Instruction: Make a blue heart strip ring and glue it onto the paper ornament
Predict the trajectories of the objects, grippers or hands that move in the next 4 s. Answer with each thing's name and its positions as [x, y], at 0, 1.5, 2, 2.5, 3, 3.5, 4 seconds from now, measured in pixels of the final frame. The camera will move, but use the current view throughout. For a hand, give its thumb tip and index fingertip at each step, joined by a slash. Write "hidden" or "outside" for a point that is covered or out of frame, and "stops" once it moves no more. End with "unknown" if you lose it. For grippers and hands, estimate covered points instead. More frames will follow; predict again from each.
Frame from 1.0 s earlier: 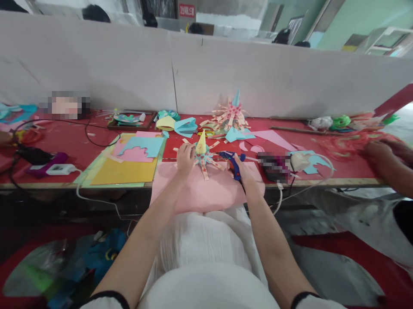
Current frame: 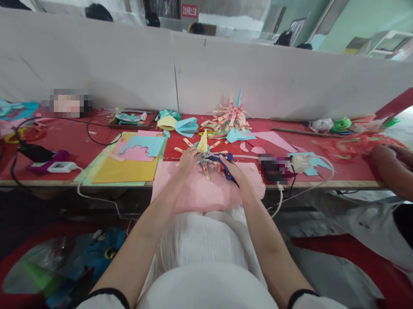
right hand: [220, 156]/[220, 165] [217, 156]/[217, 158] [216, 157]/[216, 157] [217, 157]/[217, 157] [221, 156]/[220, 162] [223, 155]/[222, 164] [224, 155]/[225, 167]

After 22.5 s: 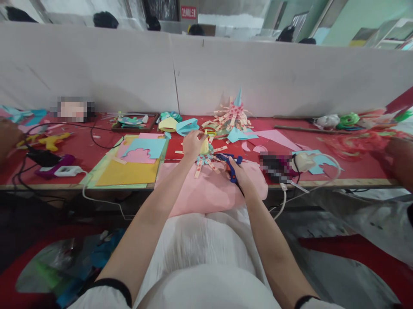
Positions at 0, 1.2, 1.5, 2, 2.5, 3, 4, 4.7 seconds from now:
blue hot glue gun: [232, 162] [235, 159] [231, 161] [224, 164] [224, 163] [223, 162] [220, 162] [219, 162]
left hand: [206, 133]/[205, 135] [203, 137]/[204, 135] [194, 138]/[193, 134] [201, 153]/[201, 155] [204, 158]/[204, 161] stops
right hand: [229, 157]/[227, 167] [239, 159]/[237, 168] unknown

